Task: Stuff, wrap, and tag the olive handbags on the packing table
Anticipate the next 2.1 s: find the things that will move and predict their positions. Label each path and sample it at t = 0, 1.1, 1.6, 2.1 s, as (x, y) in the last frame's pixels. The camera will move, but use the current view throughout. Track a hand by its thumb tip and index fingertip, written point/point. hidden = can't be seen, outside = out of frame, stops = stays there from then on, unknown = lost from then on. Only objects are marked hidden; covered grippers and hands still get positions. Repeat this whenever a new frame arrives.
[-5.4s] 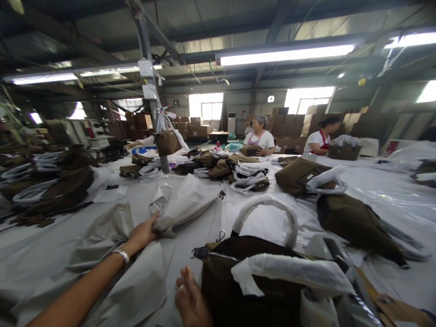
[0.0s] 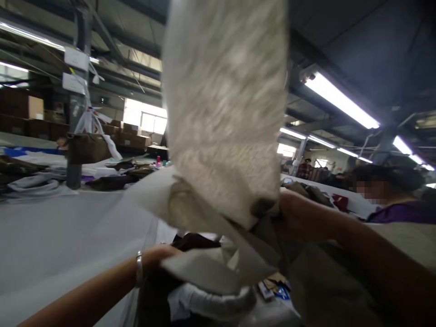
grey stuffing paper sheet: (228, 209) (194, 237) (209, 265) (201, 262)
right hand: (266, 210)/(263, 191) (216, 249)/(206, 251) (201, 277)/(197, 269) (196, 292)/(185, 278)

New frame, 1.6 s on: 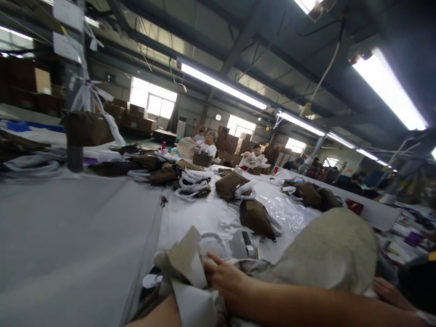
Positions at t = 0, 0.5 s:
right hand: (209, 297)/(204, 284) outside/(192, 305)

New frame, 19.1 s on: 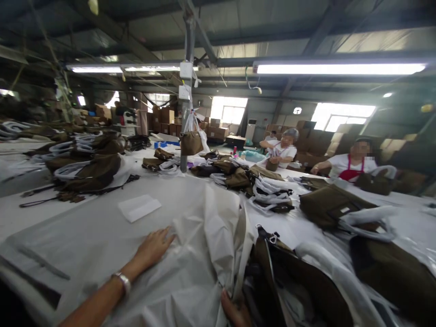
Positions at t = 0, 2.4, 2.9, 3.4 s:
grey stuffing paper sheet: (184, 259) (288, 268) (296, 312) outside

